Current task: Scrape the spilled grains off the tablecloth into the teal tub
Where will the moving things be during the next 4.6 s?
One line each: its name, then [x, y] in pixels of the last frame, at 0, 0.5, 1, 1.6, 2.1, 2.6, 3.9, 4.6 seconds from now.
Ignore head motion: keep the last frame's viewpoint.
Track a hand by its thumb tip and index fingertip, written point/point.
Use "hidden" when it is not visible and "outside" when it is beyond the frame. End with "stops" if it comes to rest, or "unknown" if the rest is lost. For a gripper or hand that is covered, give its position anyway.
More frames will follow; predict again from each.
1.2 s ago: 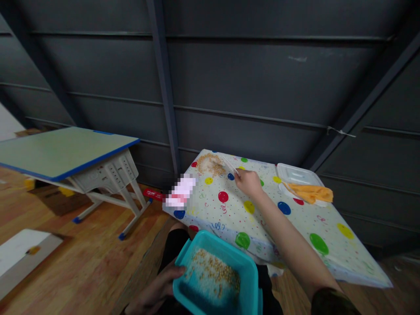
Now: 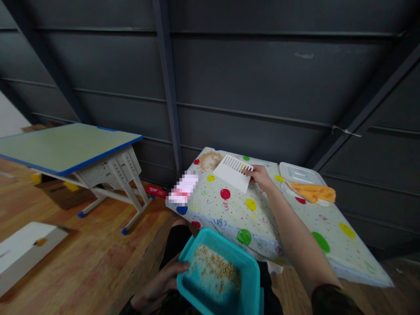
white slotted plastic scraper: [234, 173] [234, 175] [249, 169] [244, 174] [243, 171] [263, 185] [236, 167] [232, 170]
left hand: [189, 264]/[200, 263] [188, 264]/[196, 264] [189, 264]/[202, 254] [190, 262]/[202, 259] [190, 263]/[202, 259] [187, 261]/[197, 259] [187, 259]/[198, 250] [189, 260]/[201, 257]
right hand: [242, 172]/[243, 172] [244, 173]/[244, 173] [258, 167]/[260, 164] [254, 173]/[254, 168] [254, 168]/[254, 162] [272, 181]/[276, 175] [249, 169]/[250, 165] [244, 170]/[246, 169]

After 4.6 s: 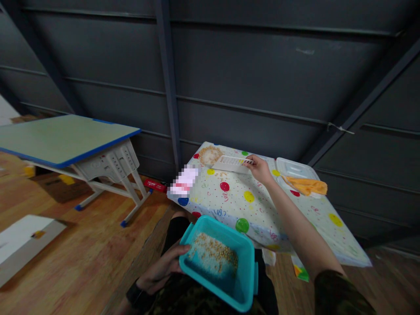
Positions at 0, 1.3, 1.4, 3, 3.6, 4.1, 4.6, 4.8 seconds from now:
white slotted plastic scraper: [232, 164] [234, 170] [236, 173] [236, 178] [231, 164] [233, 173] [238, 180] [249, 171]
right hand: [243, 164]/[245, 163] [247, 172]/[247, 171] [248, 173]/[248, 173] [252, 178]/[252, 178] [245, 166]/[245, 166] [248, 174]/[247, 174] [255, 180]/[255, 180] [262, 175]/[266, 172]

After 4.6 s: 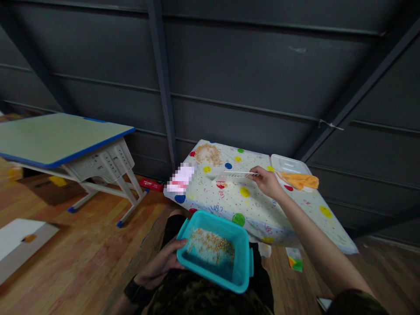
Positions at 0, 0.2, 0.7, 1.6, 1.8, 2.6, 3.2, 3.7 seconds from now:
teal plastic tub: [214, 249] [214, 250] [213, 248] [213, 240] [214, 239] [211, 237] stops
white slotted plastic scraper: [234, 176] [245, 167] [246, 179] [234, 193] [232, 199] [235, 175] [229, 197] [234, 197]
left hand: [187, 240]/[197, 234] [188, 240]/[199, 236] [186, 237]/[199, 236] [188, 235]/[200, 233] [189, 233]/[200, 230] [185, 232]/[196, 228] stops
right hand: [250, 176]/[250, 176] [257, 171]/[261, 168] [256, 180]/[259, 177] [246, 192]/[245, 188] [245, 196]/[242, 192] [246, 174]/[247, 171] [241, 191]/[238, 188] [245, 190]/[242, 185]

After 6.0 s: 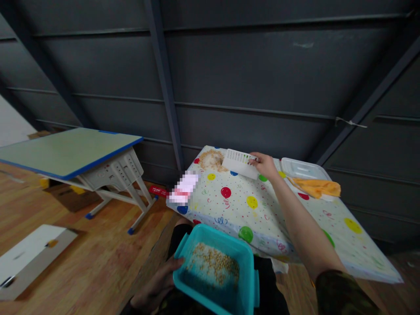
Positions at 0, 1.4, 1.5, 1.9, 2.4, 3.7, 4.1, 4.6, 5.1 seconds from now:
teal plastic tub: [215, 270] [214, 271] [216, 273] [220, 277] [227, 267] [221, 263] [221, 263] [220, 262] [224, 294]
white slotted plastic scraper: [241, 164] [248, 168] [254, 170] [266, 188] [246, 186] [256, 176] [250, 181] [263, 177] [252, 176]
right hand: [250, 160]/[249, 155] [256, 168]/[257, 163] [261, 171]/[263, 165] [274, 192]/[278, 185] [250, 190]/[251, 184] [264, 178]/[269, 176] [261, 181]/[264, 179] [271, 178]/[275, 177] [261, 178]/[263, 176]

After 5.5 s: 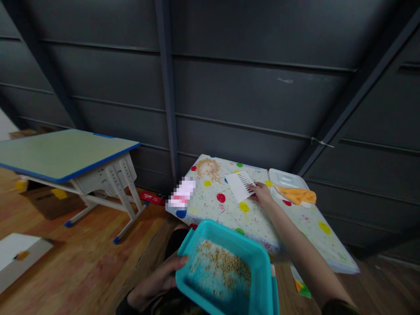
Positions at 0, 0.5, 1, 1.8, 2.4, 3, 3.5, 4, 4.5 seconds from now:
teal plastic tub: [226, 270] [230, 247] [239, 229] [264, 197] [264, 200] [260, 200] [258, 199] [260, 201] [258, 203]
white slotted plastic scraper: [240, 186] [241, 188] [251, 183] [270, 174] [270, 178] [232, 169] [228, 180] [229, 177] [240, 171]
left hand: [188, 256]/[202, 241] [196, 239]/[210, 238] [205, 224]/[217, 222] [237, 197]/[245, 197] [238, 198]/[245, 203] [239, 199]/[238, 201] [240, 200]/[241, 206] [241, 206]/[241, 207] [238, 206]/[239, 207]

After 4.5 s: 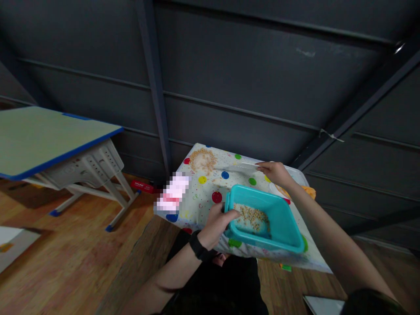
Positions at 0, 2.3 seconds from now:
teal plastic tub: [264, 219] [285, 217]
left hand: [238, 215]/[239, 215] [237, 212]/[225, 178]
right hand: [259, 168]/[255, 167] [236, 220]/[235, 215]

